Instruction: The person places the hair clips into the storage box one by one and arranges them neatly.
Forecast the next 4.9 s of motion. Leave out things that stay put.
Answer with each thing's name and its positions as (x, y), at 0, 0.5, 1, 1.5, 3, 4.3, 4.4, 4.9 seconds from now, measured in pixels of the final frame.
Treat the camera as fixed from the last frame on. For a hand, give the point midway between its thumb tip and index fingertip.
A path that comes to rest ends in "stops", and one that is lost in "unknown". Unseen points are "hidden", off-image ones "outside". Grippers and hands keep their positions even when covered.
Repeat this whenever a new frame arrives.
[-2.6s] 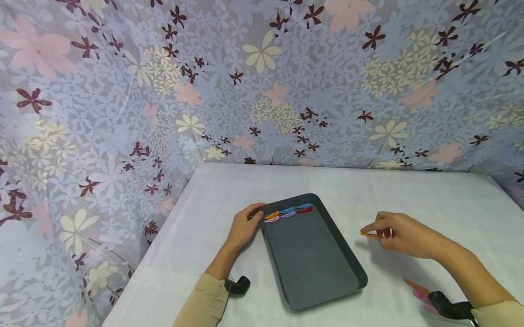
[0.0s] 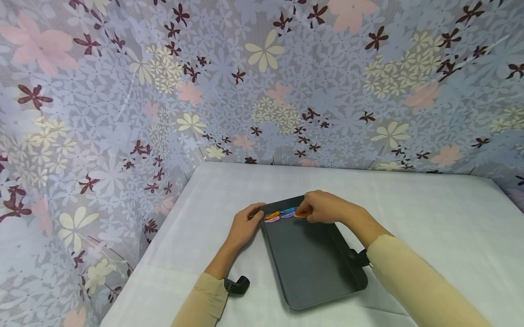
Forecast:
orange hair clip: (301, 215) (289, 221) (282, 224) (278, 225) (272, 227) stops
right hand: (308, 217) (296, 221) (289, 223) (286, 225) (280, 224) (305, 223) (308, 224) (324, 224)

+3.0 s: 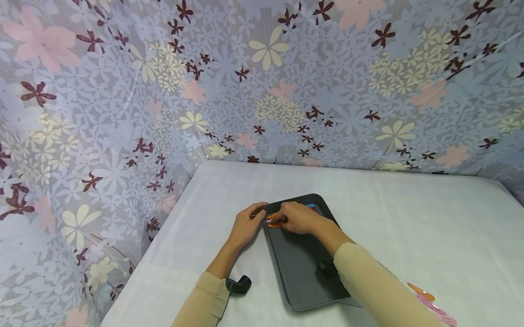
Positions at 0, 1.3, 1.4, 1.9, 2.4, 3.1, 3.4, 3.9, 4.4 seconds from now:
right hand: (282, 224) (309, 223) (312, 224) (328, 224) (351, 229) (392, 248) (401, 258) (413, 273) (425, 288)

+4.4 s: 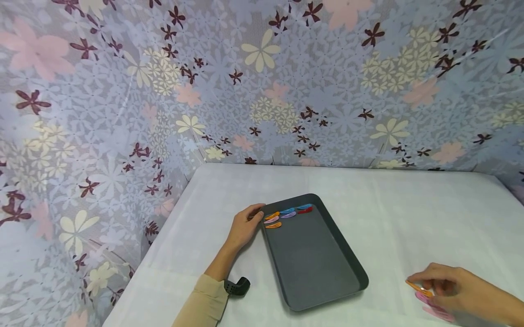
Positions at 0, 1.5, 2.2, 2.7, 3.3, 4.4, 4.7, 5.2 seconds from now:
orange hair clip: (419, 289) (417, 289) (419, 289) (419, 289) (418, 286) (376, 243) (366, 239) (349, 228)
right hand: (421, 284) (420, 285) (420, 283) (420, 283) (420, 284) (382, 244) (372, 239) (356, 230)

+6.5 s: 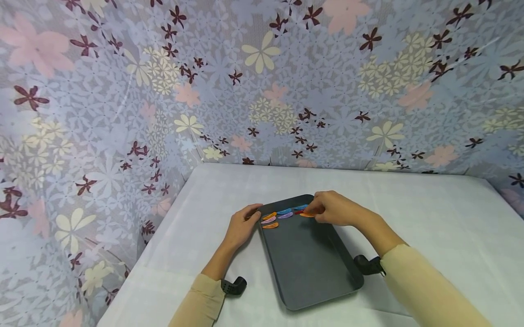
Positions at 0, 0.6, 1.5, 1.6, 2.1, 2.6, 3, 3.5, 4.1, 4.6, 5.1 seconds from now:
orange hair clip: (307, 214) (297, 217) (288, 221) stops
right hand: (316, 215) (305, 217) (296, 220) (296, 219) (294, 220) (301, 215) (316, 214) (339, 220) (366, 238) (379, 253) (394, 271)

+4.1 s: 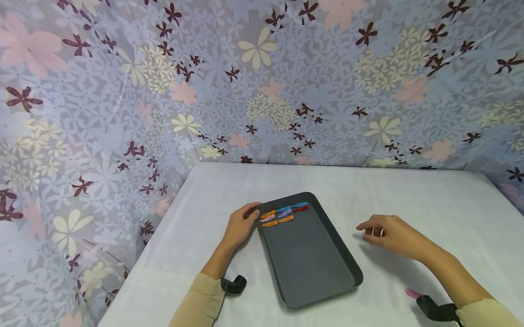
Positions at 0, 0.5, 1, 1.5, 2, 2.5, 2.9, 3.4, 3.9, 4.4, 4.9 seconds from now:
bright pink hair clip: (415, 294) (415, 294) (415, 294) (415, 290) (414, 286) (418, 286) (416, 284) (420, 283) stops
right hand: (365, 233) (378, 248) (393, 265) (403, 281) (413, 280) (414, 283) (413, 286) stops

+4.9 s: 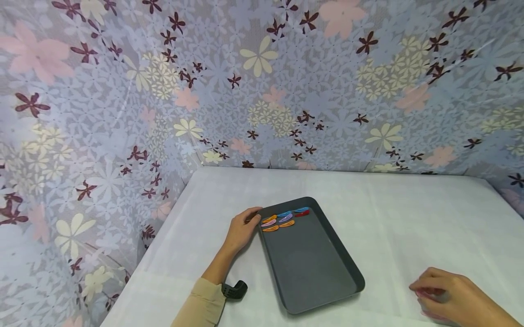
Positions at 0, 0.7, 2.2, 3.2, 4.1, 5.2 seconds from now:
bright pink hair clip: (423, 293) (420, 298) (408, 280) (379, 257) (351, 238) (320, 217)
right hand: (415, 296) (414, 298) (403, 282) (375, 257) (350, 237) (321, 219)

